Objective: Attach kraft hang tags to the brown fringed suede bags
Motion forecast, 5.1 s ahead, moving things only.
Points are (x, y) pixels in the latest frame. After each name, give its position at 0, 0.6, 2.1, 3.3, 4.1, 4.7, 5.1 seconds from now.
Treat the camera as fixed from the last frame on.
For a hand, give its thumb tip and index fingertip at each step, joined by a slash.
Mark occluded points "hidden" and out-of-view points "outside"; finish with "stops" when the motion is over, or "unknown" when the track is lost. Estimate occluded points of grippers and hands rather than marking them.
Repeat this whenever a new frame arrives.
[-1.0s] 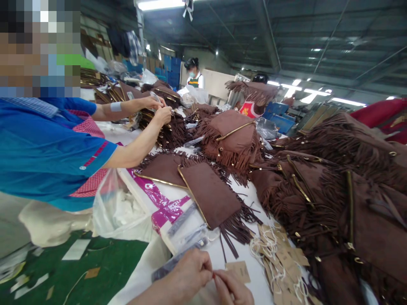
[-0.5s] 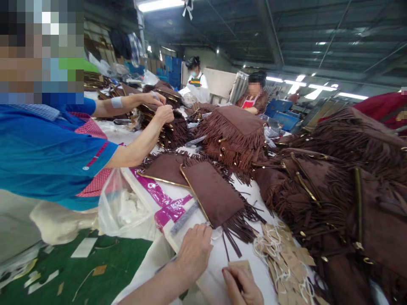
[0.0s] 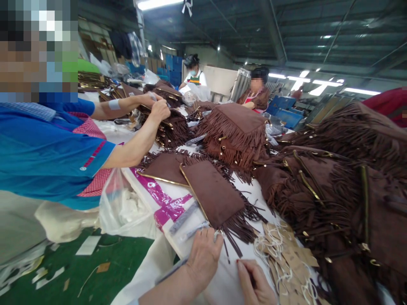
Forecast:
left hand: (211, 244)/(219, 240) (210, 252)/(221, 242) (214, 268)/(221, 248) (216, 274)/(221, 256) (214, 276)/(221, 253) (215, 267)/(218, 250) (211, 249)/(211, 247)
right hand: (242, 263)/(239, 264) (238, 243)/(236, 243) (225, 234)/(224, 241) (223, 235)/(223, 243) stops

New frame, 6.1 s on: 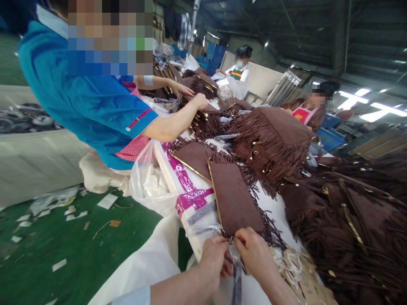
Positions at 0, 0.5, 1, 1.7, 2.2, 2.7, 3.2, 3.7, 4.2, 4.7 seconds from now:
left hand: (228, 247)/(235, 244) (228, 244)/(227, 241) (224, 246)/(227, 240) (228, 242)/(232, 245) (230, 245)/(234, 244) (231, 248)/(236, 245) (232, 247)/(236, 243) (230, 250)/(236, 242) (231, 248)/(237, 242) (231, 246)/(235, 246)

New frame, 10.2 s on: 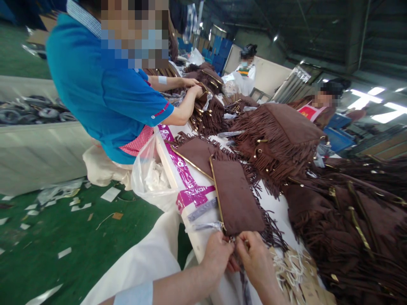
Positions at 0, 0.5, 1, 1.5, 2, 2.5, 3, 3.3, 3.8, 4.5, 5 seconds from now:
kraft hang tag with white string: hidden hidden hidden hidden hidden hidden hidden hidden hidden (234, 269) (222, 278)
left hand: (235, 243)/(234, 241) (236, 244)/(236, 244) (235, 247)/(236, 239) (230, 245)/(233, 240) (229, 243)/(233, 239) (224, 243)/(230, 243) (209, 250)/(213, 256) (204, 256)/(206, 263) (200, 266)/(201, 271) (214, 237)/(217, 244) (218, 235)/(215, 239)
right hand: (239, 238)/(239, 244) (238, 240)/(237, 248) (237, 239)/(235, 244) (237, 246)/(231, 244) (237, 246)/(232, 245) (247, 248)/(240, 236) (243, 246)/(235, 233) (243, 248)/(237, 239) (242, 253)/(237, 253) (239, 247)/(233, 244) (230, 258)/(226, 254)

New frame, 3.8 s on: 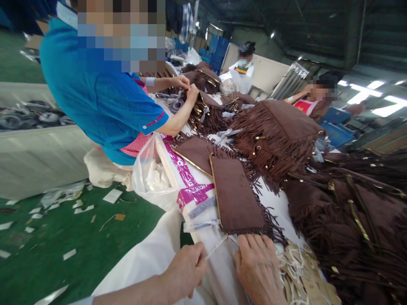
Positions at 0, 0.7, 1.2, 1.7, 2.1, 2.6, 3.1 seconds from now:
kraft hang tag with white string: hidden (235, 263) (223, 273) (220, 274) (219, 273) (221, 271) (228, 264)
left hand: (202, 261)/(203, 266) (215, 234)/(218, 240) (218, 231)/(216, 235) (218, 241)/(222, 241) (216, 236)/(221, 239) (216, 237)/(221, 236) (218, 254)/(222, 246)
right hand: (243, 247)/(237, 248) (240, 242)/(233, 239) (230, 253)/(227, 249) (229, 254)/(225, 250) (229, 255)/(225, 250) (231, 253)/(227, 250) (237, 249)/(235, 245)

